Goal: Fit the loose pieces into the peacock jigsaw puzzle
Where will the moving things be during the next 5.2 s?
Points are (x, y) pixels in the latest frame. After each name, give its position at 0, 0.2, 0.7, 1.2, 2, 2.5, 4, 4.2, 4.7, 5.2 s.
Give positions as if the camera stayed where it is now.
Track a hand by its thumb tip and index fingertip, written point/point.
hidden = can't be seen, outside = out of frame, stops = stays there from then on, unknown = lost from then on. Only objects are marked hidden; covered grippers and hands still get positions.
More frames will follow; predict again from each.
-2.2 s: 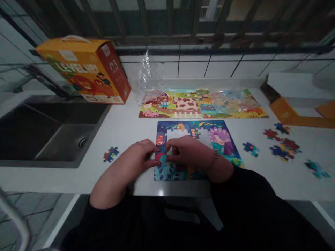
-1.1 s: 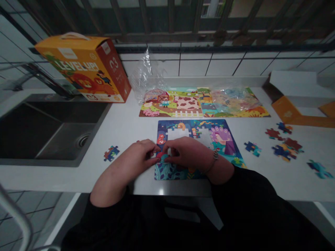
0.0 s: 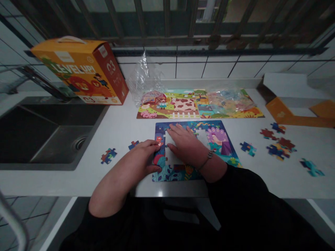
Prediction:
dark blue and teal puzzle piece: (248, 149) (248, 149) (248, 149) (249, 147) (250, 146) (256, 141) (216, 140) (215, 141) (212, 139) (206, 141)
left hand: (157, 167)/(163, 149) (160, 167)/(164, 153) (165, 156)/(164, 148) (168, 149)/(167, 146) (157, 130)/(156, 133) (167, 134)/(165, 137) (188, 141)/(188, 142) (197, 148)/(198, 146) (195, 145)/(198, 138) (196, 148)/(198, 146)
right hand: (169, 145)/(166, 131) (169, 142)/(166, 131) (192, 130)/(187, 128) (219, 126)/(211, 119) (247, 151)/(251, 147) (255, 140)/(260, 141) (221, 137)/(215, 135) (219, 138)/(214, 134) (214, 138)/(214, 137) (210, 143)/(210, 142)

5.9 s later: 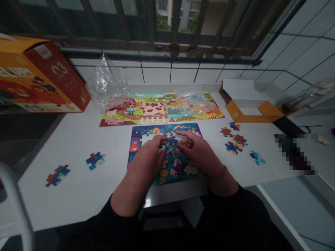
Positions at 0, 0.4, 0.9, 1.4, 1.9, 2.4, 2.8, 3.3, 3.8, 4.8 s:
dark blue and teal puzzle piece: (172, 143) (173, 143) (170, 147) (191, 140) (187, 139) (188, 139) (179, 136) (177, 136) stops
left hand: (162, 151)/(166, 142) (165, 154)/(169, 140) (165, 151)/(165, 150) (165, 151)/(166, 150) (166, 155)/(167, 156) (167, 155)/(168, 157) (167, 157)/(168, 158) stops
right hand: (177, 145)/(175, 134) (178, 143)/(175, 137) (174, 153)/(170, 137) (192, 132)/(193, 126) (190, 134)/(192, 131) (192, 133)/(193, 130) (184, 133)/(181, 131) (183, 134)/(182, 134) (177, 141)/(173, 137) (201, 169)/(194, 178)

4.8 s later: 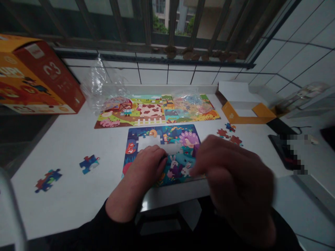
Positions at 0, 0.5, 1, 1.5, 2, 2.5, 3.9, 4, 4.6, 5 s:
turquoise puzzle piece: (253, 158) (253, 158) (253, 158) (251, 152) (248, 146) (177, 144) (183, 140) (180, 141) (176, 143) (184, 138)
left hand: (165, 160)/(165, 160) (164, 159)/(165, 161) (165, 158)/(166, 161) (164, 157)/(164, 160) (163, 158)/(163, 161) (163, 157)/(165, 152) (164, 158)/(165, 159) stops

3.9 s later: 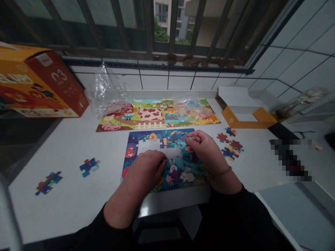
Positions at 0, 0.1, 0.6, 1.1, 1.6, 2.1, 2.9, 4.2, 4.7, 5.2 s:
turquoise puzzle piece: (183, 144) (180, 145) (175, 147) (183, 142) (181, 142) (180, 143) (176, 148) (186, 141) (185, 143) (177, 150)
left hand: (164, 162)/(165, 163) (164, 163)/(165, 164) (164, 163)/(166, 161) (164, 163)/(166, 164) (164, 163)/(165, 164) (157, 159)/(159, 161) (153, 159)/(154, 163) stops
right hand: (183, 139)/(186, 138) (181, 142)/(185, 139) (179, 146)/(180, 144) (183, 143)/(184, 137) (182, 145)/(182, 138) (182, 144)/(182, 140) (181, 148)/(176, 145) (187, 139)/(187, 137) (187, 140)/(187, 137) (182, 149)/(180, 146)

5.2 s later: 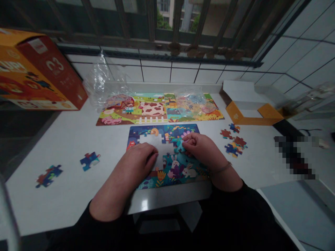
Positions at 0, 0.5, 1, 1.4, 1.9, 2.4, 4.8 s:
blue puzzle piece with red tab: (90, 161) (90, 161) (90, 161) (90, 161) (90, 161) (90, 161) (103, 148)
left hand: (155, 154)/(156, 158) (155, 155)/(156, 158) (155, 155)/(156, 159) (155, 155)/(156, 159) (156, 155)/(156, 158) (156, 154)/(156, 158) (103, 148)/(101, 144)
right hand: (184, 144)/(182, 142) (186, 145)/(183, 143) (189, 141)/(186, 141) (184, 151)/(180, 144) (183, 150)/(181, 144) (238, 139)/(243, 143) (240, 135)/(247, 137)

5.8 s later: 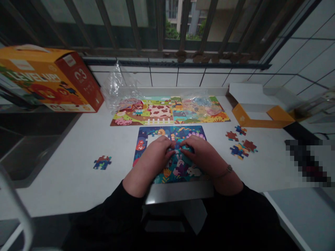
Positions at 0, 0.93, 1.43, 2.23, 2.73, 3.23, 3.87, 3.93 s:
blue, green and brown puzzle piece: (103, 162) (111, 161) (124, 148) (144, 149) (146, 146) stops
navy and orange puzzle piece: (241, 130) (241, 130) (241, 130) (244, 131) (222, 136) (205, 142) stops
blue and yellow puzzle piece: (239, 151) (239, 151) (239, 151) (239, 151) (239, 151) (237, 148) (229, 143) (228, 143)
left hand: (173, 151)/(173, 150) (113, 160)/(108, 160) (134, 152)/(129, 153) (149, 144)/(144, 145) stops
right hand: (182, 150)/(181, 148) (178, 166)/(173, 156) (181, 184)/(173, 170) (239, 135)/(244, 131) (226, 134)/(225, 137) (236, 155)/(241, 152) (231, 149)/(231, 140) (230, 148)/(228, 139)

